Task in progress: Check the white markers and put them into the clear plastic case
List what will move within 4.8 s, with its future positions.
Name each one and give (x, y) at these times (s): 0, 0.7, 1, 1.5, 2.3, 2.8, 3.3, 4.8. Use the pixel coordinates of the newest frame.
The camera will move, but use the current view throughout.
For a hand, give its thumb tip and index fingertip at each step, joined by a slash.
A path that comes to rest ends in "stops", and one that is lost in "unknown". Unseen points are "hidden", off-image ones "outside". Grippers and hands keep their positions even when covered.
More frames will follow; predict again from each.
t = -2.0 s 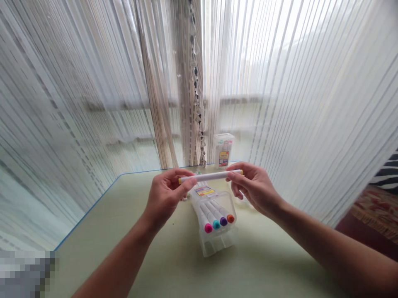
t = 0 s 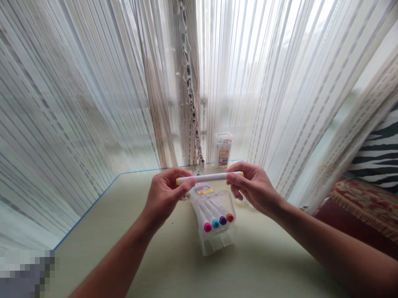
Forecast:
white marker with yellow ends: (210, 177) (209, 172) (208, 171) (209, 171) (210, 174) (208, 169) (208, 169) (209, 174)
left hand: (197, 185)/(192, 181) (186, 173)/(192, 172) (183, 170)/(191, 169) (185, 172)/(189, 169) (198, 181)/(192, 175) (184, 168)/(190, 168) (182, 167)/(190, 168) (196, 176)/(194, 174)
right hand: (226, 175)/(228, 176) (234, 167)/(226, 167) (235, 166)/(226, 164) (236, 166)/(228, 166) (227, 174)/(227, 170) (233, 163)/(223, 161) (235, 162)/(225, 162) (225, 174)/(224, 172)

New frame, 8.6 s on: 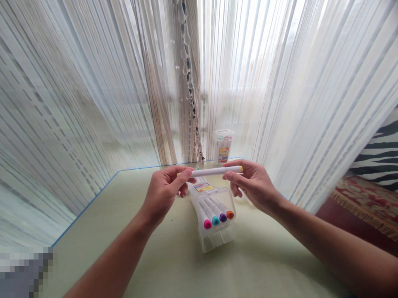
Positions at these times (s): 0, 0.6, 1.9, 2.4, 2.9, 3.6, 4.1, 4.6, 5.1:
left hand: (195, 171)/(195, 173) (194, 173)/(196, 171) (182, 166)/(192, 166) (187, 168)/(192, 168) (200, 177)/(193, 176) (187, 165)/(192, 169) (198, 175)/(195, 173) (197, 174)/(195, 175) (189, 168)/(192, 170)
right hand: (224, 175)/(222, 169) (229, 168)/(225, 170) (237, 164)/(225, 161) (236, 162)/(225, 164) (225, 173)/(226, 171) (233, 160)/(223, 165) (226, 169)/(224, 169) (226, 168)/(224, 170) (231, 165)/(223, 166)

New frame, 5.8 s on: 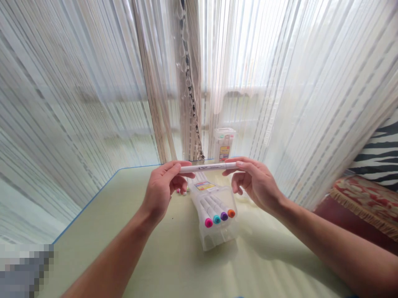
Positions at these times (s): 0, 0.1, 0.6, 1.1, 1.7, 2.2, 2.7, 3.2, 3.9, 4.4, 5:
white marker with yellow ends: (208, 167) (208, 167) (209, 167) (208, 167) (202, 168) (207, 169) (217, 175) (204, 162) (216, 162) (206, 172) (211, 171)
left hand: (183, 165)/(191, 166) (183, 165)/(191, 167) (184, 167)/(191, 168) (184, 167)/(189, 167) (177, 164)/(183, 167) (178, 166)/(188, 165) (187, 184)/(200, 173) (180, 163)/(184, 161) (191, 169)/(194, 167) (187, 171)/(187, 168) (198, 183)/(196, 171)
right hand: (235, 163)/(226, 164) (235, 164)/(226, 164) (235, 163)/(226, 164) (234, 162)/(226, 163) (226, 174)/(220, 170) (236, 176)/(233, 170) (237, 177)/(233, 175) (226, 164)/(226, 158) (237, 162)/(236, 159) (220, 183)/(222, 174) (232, 169)/(230, 169)

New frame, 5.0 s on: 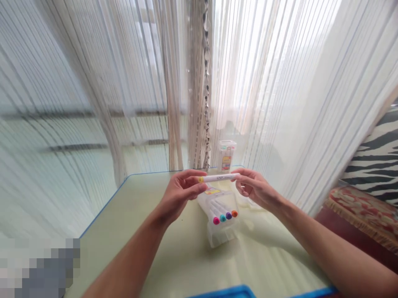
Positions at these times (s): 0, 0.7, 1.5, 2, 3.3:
white marker with yellow ends: (218, 178) (214, 181) (230, 186) (251, 210) (214, 208)
left hand: (208, 187)/(206, 178) (200, 180)/(198, 176) (194, 173)/(201, 178) (193, 174)/(197, 180) (184, 175)/(185, 181)
right hand: (235, 177)/(233, 177) (230, 190)/(232, 185) (257, 194)/(255, 187) (271, 217)/(274, 214) (239, 196)/(238, 208)

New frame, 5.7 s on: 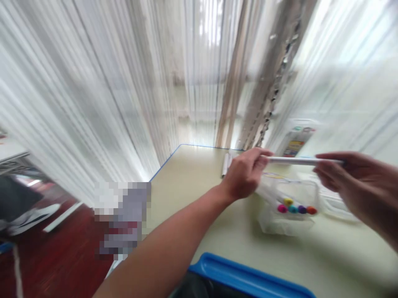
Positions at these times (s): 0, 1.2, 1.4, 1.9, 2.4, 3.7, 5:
white marker with blue ends: (300, 161) (282, 156) (283, 156) (290, 159) (359, 158) (305, 154) (293, 156)
left hand: (267, 160)/(273, 158) (266, 155)/(261, 151) (265, 155)/(261, 152) (273, 166)/(269, 162) (280, 163)/(278, 153) (281, 152)/(275, 155) (278, 153)/(270, 151)
right hand: (314, 162)/(311, 159) (316, 159)/(304, 159) (313, 160)/(303, 158) (319, 159)/(309, 153) (346, 169)/(339, 156) (348, 156)/(329, 154) (326, 161)/(316, 157)

